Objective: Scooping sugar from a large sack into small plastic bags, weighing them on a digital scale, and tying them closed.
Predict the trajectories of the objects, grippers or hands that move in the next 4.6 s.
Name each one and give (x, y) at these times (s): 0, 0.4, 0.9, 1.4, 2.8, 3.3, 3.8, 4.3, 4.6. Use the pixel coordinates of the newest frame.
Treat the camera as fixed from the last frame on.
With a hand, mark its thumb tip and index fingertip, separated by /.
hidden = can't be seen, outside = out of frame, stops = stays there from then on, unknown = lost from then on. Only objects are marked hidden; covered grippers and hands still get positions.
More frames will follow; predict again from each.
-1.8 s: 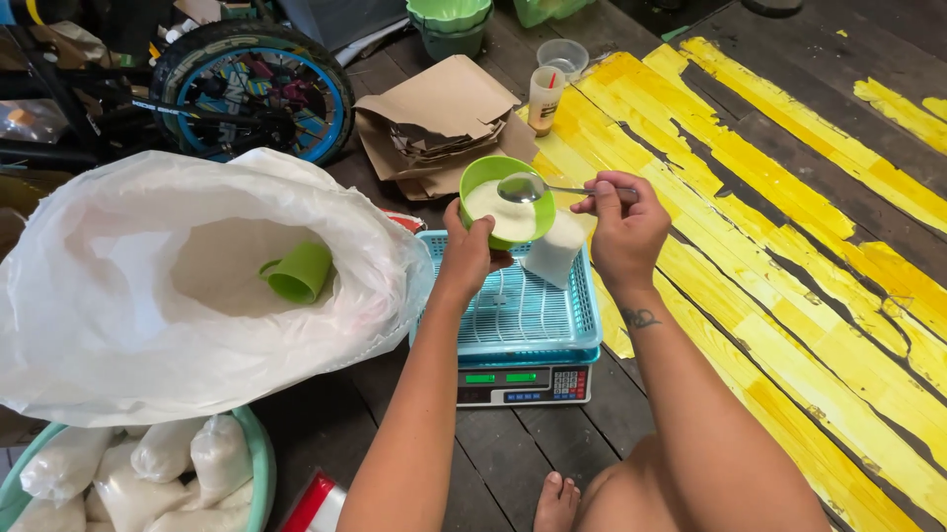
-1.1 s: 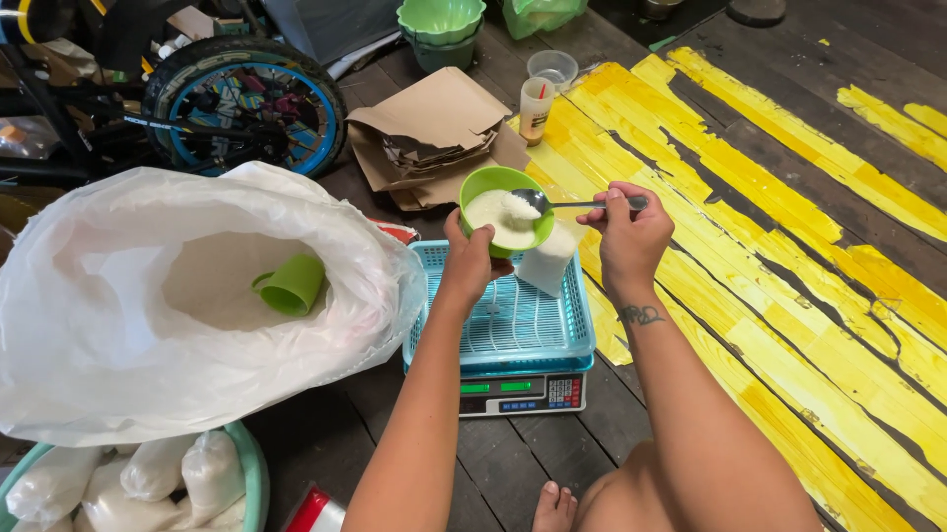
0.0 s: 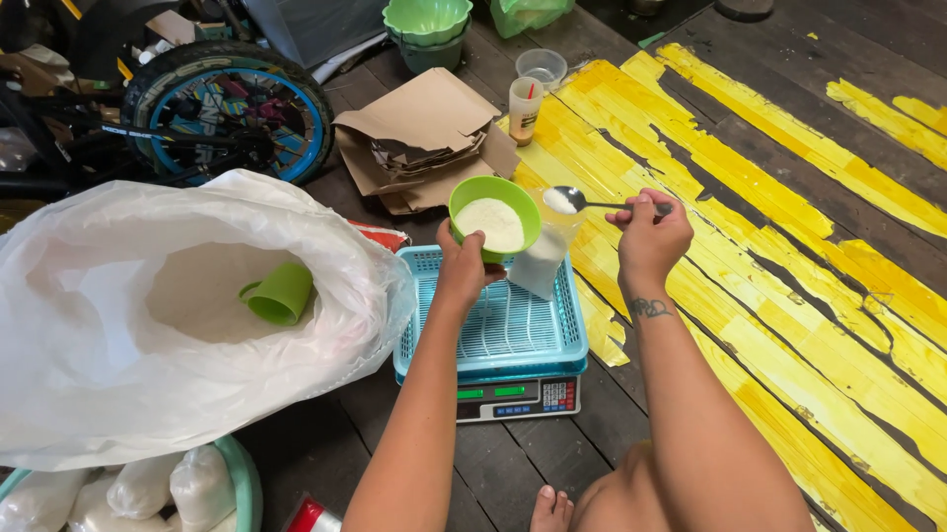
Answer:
green plastic bowl: (494, 217) (481, 211) (474, 207) (477, 209) (489, 212) (507, 215) (491, 219) (477, 209) (471, 205)
metal spoon: (604, 204) (593, 215) (601, 210) (602, 209) (556, 206) (578, 203) (601, 208) stops
left hand: (478, 233)/(451, 223) (463, 227)/(437, 218) (454, 225)/(428, 214) (457, 228)/(432, 215) (468, 231)/(444, 217) (489, 232)/(463, 219) (472, 234)/(447, 223) (457, 226)/(432, 214) (449, 222)/(425, 210)
right hand: (644, 199)/(642, 193) (629, 206)/(624, 200) (648, 203)/(646, 200) (645, 203)/(643, 197) (598, 190)/(594, 183) (623, 192)/(621, 185) (639, 203)/(637, 196) (642, 203)/(639, 198) (646, 204)/(645, 199)

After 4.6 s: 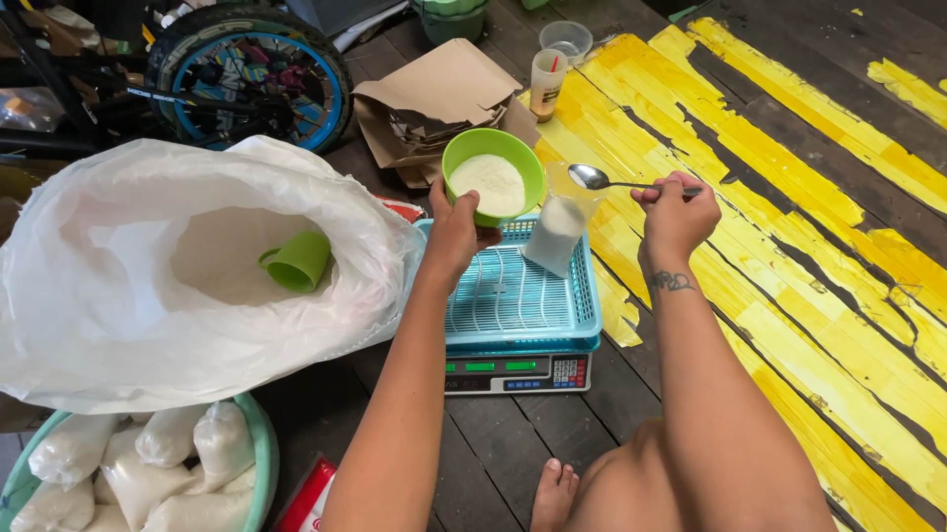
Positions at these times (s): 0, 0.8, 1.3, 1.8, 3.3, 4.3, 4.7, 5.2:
metal spoon: (626, 183) (613, 166) (611, 187) (610, 198) (618, 189) stops
left hand: (470, 192)/(445, 180) (486, 204)/(461, 192) (476, 206)/(451, 194) (470, 202)/(445, 190) stops
right hand: (671, 181)/(671, 176) (659, 161)/(659, 153) (642, 177)/(636, 171) (645, 190)/(643, 184) (658, 180)/(655, 174) stops

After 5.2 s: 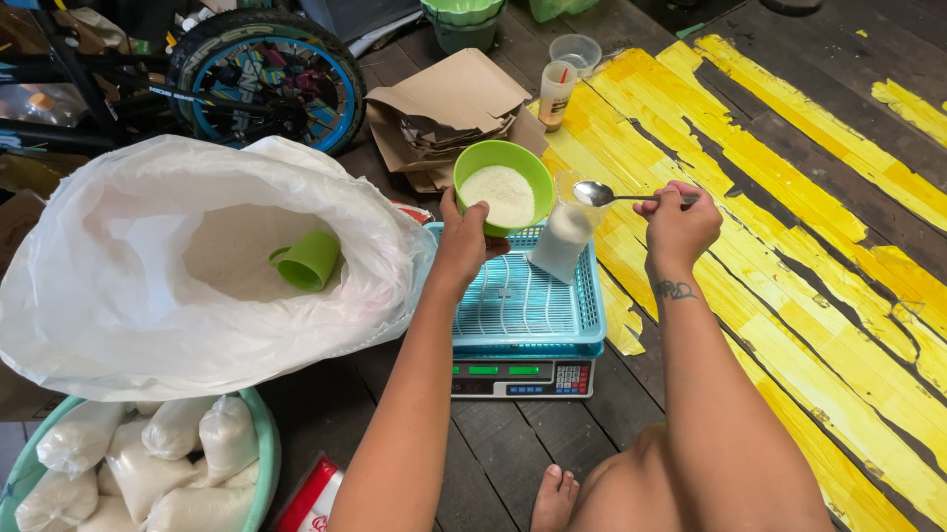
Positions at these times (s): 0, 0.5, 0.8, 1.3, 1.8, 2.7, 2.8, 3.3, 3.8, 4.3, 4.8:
green plastic bowl: (503, 186) (500, 185) (500, 190) (497, 189) (456, 338) (329, 399) (324, 401) (309, 398) stops
metal spoon: (629, 197) (626, 191) (628, 186) (643, 157) (507, 294) hidden hidden hidden hidden (338, 367) (338, 367)
small clear bag of sugar: (564, 239) (564, 239) (564, 239) (564, 239) (564, 239) (564, 239) (564, 239) (563, 238) (543, 223) (432, 362) (365, 437)
left hand: (480, 202)/(455, 190) (476, 203)/(453, 190) (477, 206)/(453, 192) (475, 208)/(452, 193) (431, 363)/(416, 332) (324, 430)/(311, 413) (319, 433)/(307, 416) (317, 431)/(303, 440) (322, 493)/(320, 469) (321, 439)/(301, 388) (340, 466)/(343, 450)
right hand: (669, 191)/(668, 184) (663, 185)/(660, 178) (663, 183)/(660, 176) (701, 157)/(699, 150) (503, 299)/(490, 293) (609, 221)/(616, 192) (609, 234)/(618, 197) (588, 221)/(596, 206) (556, 201)/(559, 197) (474, 342)/(440, 348) (374, 441)/(372, 439)

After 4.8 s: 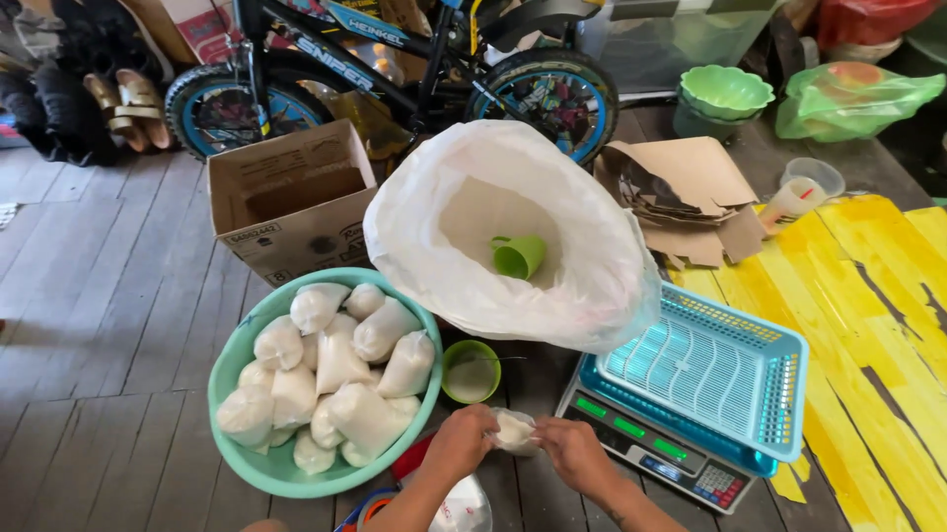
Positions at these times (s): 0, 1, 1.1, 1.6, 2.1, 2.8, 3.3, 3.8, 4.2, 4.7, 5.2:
left hand: (491, 444)/(498, 432) (500, 438)/(509, 436) (501, 440)/(505, 440) (509, 428)/(496, 437) (505, 420)/(499, 428) (514, 422)/(516, 423) (515, 434)/(515, 426) (513, 426)/(513, 425) (504, 420)/(508, 425) (493, 434)/(511, 433) (492, 434)/(511, 432)
right hand: (532, 439)/(527, 436) (548, 443)/(555, 448) (548, 443)/(548, 440) (537, 454)/(546, 422) (537, 434)/(537, 432) (535, 436)/(542, 433) (537, 431)/(542, 430) (537, 426)/(532, 432) (543, 425)/(536, 425) (550, 442)/(541, 431) (567, 443)/(534, 429)

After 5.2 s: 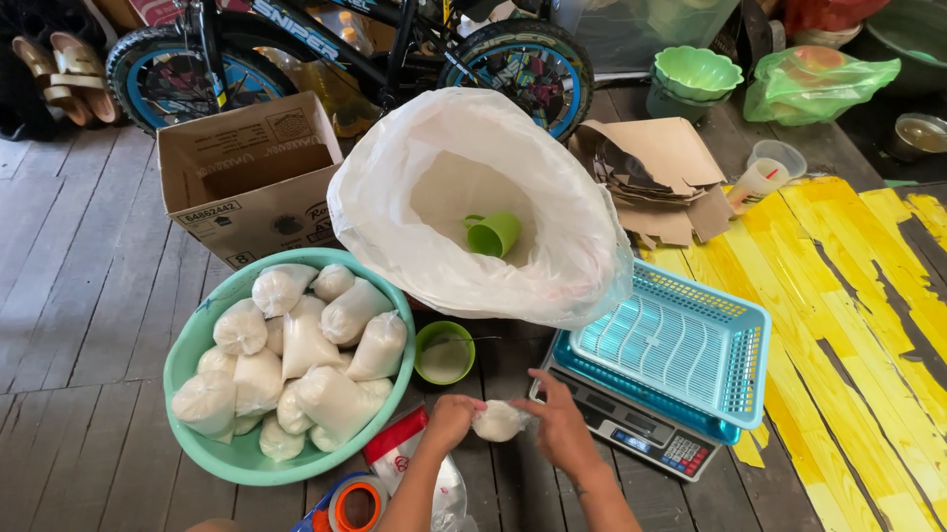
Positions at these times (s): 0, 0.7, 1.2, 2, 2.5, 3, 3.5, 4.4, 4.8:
small clear bag of sugar: (499, 421) (497, 421) (500, 420) (497, 412) (501, 413) (500, 412) (500, 413) (563, 362) (576, 373)
left hand: (468, 412)/(487, 409) (478, 416)/(488, 402) (477, 408)/(481, 414) (483, 401)/(483, 408) (486, 401)/(484, 413) (485, 397)/(484, 406) (491, 401)/(488, 408) (506, 395)/(508, 359) (502, 376)/(512, 375)
right hand: (543, 419)/(510, 406) (518, 423)/(510, 405) (520, 418)/(516, 419) (518, 413)/(512, 416) (524, 419)/(517, 420) (532, 412)/(513, 398) (501, 414)/(500, 414) (626, 347)/(624, 355) (649, 353)/(647, 362)

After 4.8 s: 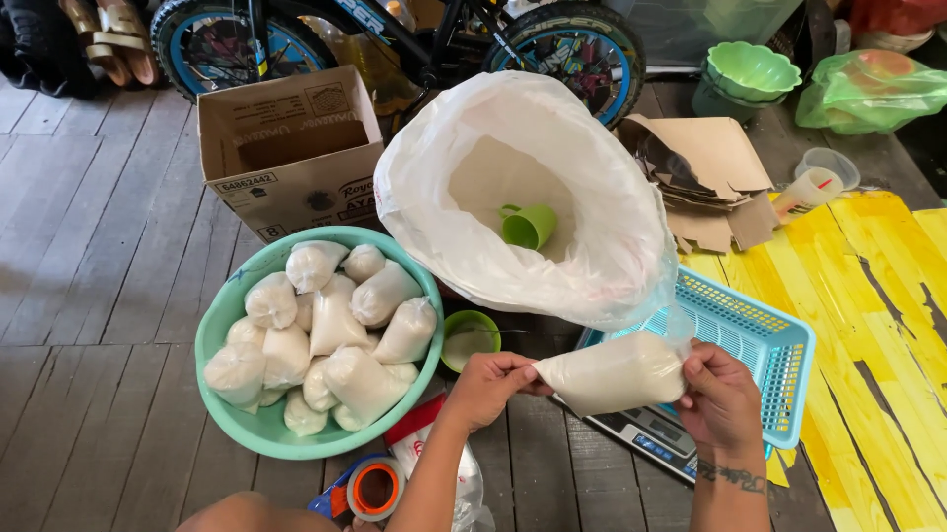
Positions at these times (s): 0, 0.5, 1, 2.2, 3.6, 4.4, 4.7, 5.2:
small clear bag of sugar: (614, 374) (621, 380) (613, 390) (555, 410) (527, 422) (536, 423) stops
left hand: (537, 370)/(547, 370) (540, 380)/(545, 349) (532, 366)/(538, 388) (548, 449)/(534, 398) (504, 420)/(533, 405) (511, 405)/(514, 405) (518, 399)/(516, 416) (516, 408)/(517, 405)
right hand: (692, 360)/(688, 369) (701, 368)/(697, 374) (678, 379)/(674, 389) (573, 387)/(581, 404) (530, 417)/(535, 423) (567, 421)/(563, 413) (566, 411)/(556, 410) (564, 419)/(557, 410)

